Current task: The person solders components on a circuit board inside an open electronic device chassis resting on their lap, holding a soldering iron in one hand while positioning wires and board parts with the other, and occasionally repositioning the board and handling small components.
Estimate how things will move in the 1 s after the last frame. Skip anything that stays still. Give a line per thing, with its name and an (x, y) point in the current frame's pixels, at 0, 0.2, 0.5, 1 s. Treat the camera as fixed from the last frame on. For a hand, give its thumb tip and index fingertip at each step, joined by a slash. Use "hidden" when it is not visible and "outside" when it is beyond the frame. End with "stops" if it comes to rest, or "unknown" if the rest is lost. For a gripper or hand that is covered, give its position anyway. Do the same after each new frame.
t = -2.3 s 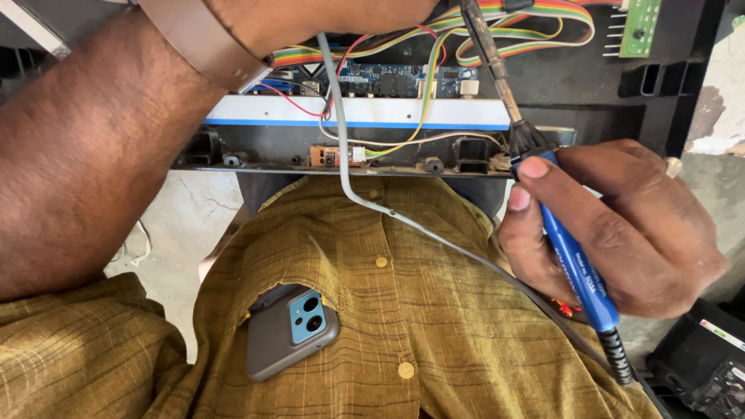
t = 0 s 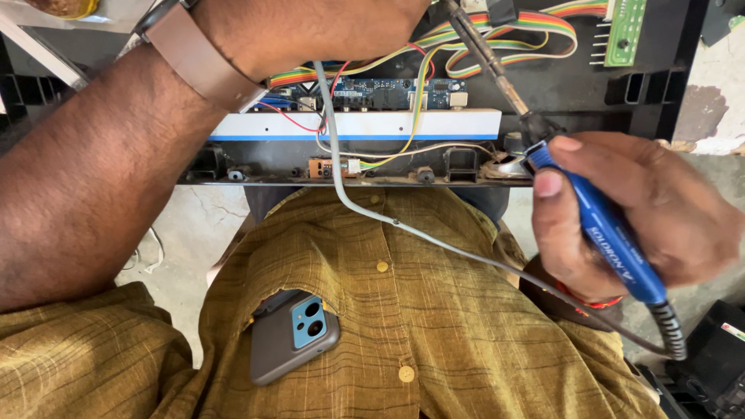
blue soldering iron: (549, 161) (556, 158) (605, 178) (665, 185)
right hand: (551, 167)/(569, 130) (568, 170)/(591, 134) (636, 196)/(661, 158) (700, 217)/(725, 176)

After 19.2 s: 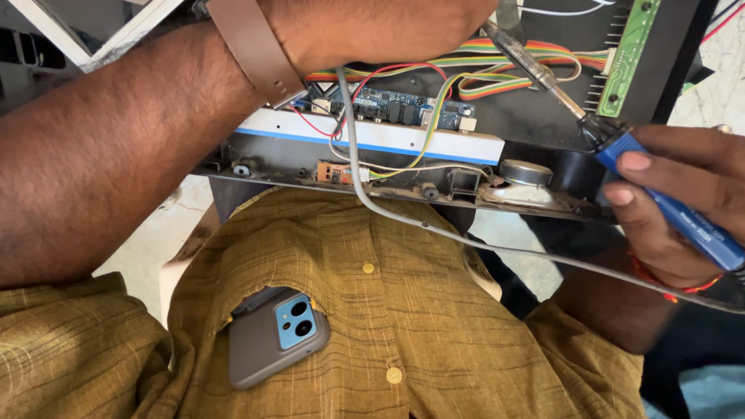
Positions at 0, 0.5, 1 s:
blue soldering iron: (619, 151) (631, 147) (686, 185)
right hand: (610, 186)/(637, 163) (666, 183)/(674, 161) (720, 218)/(724, 185)

